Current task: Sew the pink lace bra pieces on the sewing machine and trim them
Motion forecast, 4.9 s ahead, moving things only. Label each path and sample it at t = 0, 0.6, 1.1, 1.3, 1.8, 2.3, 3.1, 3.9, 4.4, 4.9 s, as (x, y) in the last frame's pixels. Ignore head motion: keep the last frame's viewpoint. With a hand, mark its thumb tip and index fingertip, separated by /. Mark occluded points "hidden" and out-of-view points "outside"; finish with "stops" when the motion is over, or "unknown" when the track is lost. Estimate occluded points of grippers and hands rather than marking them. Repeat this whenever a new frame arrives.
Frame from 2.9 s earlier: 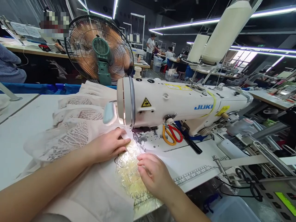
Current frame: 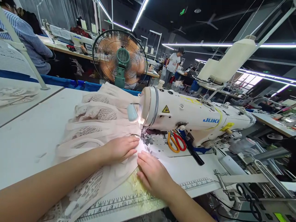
pink lace bra: (95, 159) (99, 155) (99, 153) (99, 152) (101, 149) (97, 143) (96, 140) (97, 136) (97, 138) (100, 134)
left hand: (135, 150)/(139, 145) (138, 151)/(139, 146) (137, 150)/(138, 146) (137, 149)/(138, 145) (137, 148)/(138, 143) (135, 155)/(131, 156) (132, 146)/(141, 149) (132, 138)/(139, 143) (132, 133)/(137, 135) (95, 169)/(97, 157)
right hand: (138, 174)/(134, 162) (140, 170)/(137, 161) (142, 169)/(138, 162) (142, 168)/(138, 162) (143, 166)/(139, 160) (139, 164)/(138, 153) (135, 162)/(137, 151) (135, 161)/(137, 150) (140, 171)/(137, 160) outside/(153, 208)

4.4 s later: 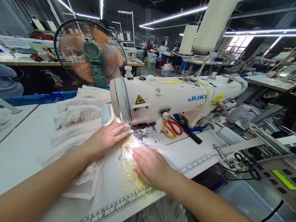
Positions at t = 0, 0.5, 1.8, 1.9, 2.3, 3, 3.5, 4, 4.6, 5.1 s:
pink lace bra: (81, 151) (91, 142) (81, 119) stops
pink lace bra: hidden hidden outside (104, 214) (80, 185) (74, 179) (74, 174) (71, 170) (69, 172) (72, 165)
left hand: (119, 135)/(127, 135) (88, 182)/(89, 169) outside/(91, 217) (55, 218)/(75, 204) (40, 167)/(53, 153) (130, 164)/(131, 153) (133, 153)/(130, 146) (133, 149)/(130, 143) (124, 163)/(135, 152) (124, 159)/(130, 154)
right hand: (134, 172)/(131, 160) (167, 214)/(162, 195) (163, 190)/(166, 189) (156, 177)/(152, 173) (136, 159)/(133, 162) (142, 178)/(136, 168) (144, 184)/(137, 171) (140, 181)/(134, 167) (129, 176)/(126, 156) (135, 176)/(131, 168)

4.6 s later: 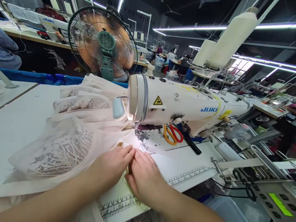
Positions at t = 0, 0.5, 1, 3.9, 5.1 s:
pink lace bra: (65, 162) (70, 154) (71, 153) (76, 166) (81, 164)
left hand: (123, 161)/(135, 152) (125, 157)/(131, 153) (126, 156)/(132, 154) (127, 146)/(130, 144) (133, 151)/(131, 145)
right hand: (127, 176)/(126, 155) (134, 177)/(130, 168) (135, 176)/(130, 168) (122, 166)/(122, 154) (139, 171)/(134, 162)

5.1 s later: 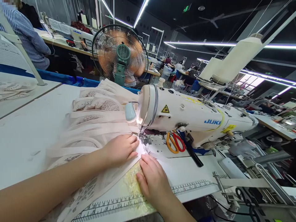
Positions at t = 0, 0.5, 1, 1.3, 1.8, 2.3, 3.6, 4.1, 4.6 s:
pink lace bra: (90, 157) (90, 152) (92, 140) (91, 140) (86, 153) (89, 141) (92, 137) (95, 134) (96, 138)
left hand: (136, 153)/(135, 147) (135, 148)/(135, 144) (134, 157)/(136, 152) (133, 153)/(139, 154) (130, 157)/(139, 157) (121, 169)/(131, 156) (132, 154)/(134, 151) (131, 147)/(135, 139) (97, 176)/(94, 179)
right hand: (141, 173)/(137, 163) (137, 173)/(137, 159) (137, 171)/(138, 157) (138, 171)/(138, 157) (136, 168)/(137, 154) (136, 165)/(136, 154) (139, 161)/(136, 157) (139, 159)/(136, 156) outside

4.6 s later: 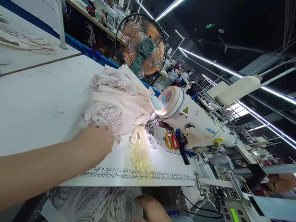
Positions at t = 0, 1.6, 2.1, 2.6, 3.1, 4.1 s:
pink lace bra: (113, 114) (126, 88) stops
pink lace bra: hidden hidden (100, 145) (96, 138) (100, 132) (107, 122)

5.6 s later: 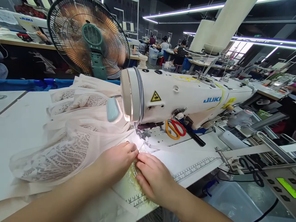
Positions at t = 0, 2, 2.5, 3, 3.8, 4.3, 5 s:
pink lace bra: (69, 170) (89, 194) (78, 207) (77, 174) (78, 179) (77, 180) (83, 175)
right hand: (139, 176)/(133, 167) (145, 215)/(136, 213) (157, 187)/(157, 193) (131, 167)/(129, 164) (130, 164)/(127, 158) (142, 172)/(135, 164) (146, 170)/(139, 163)

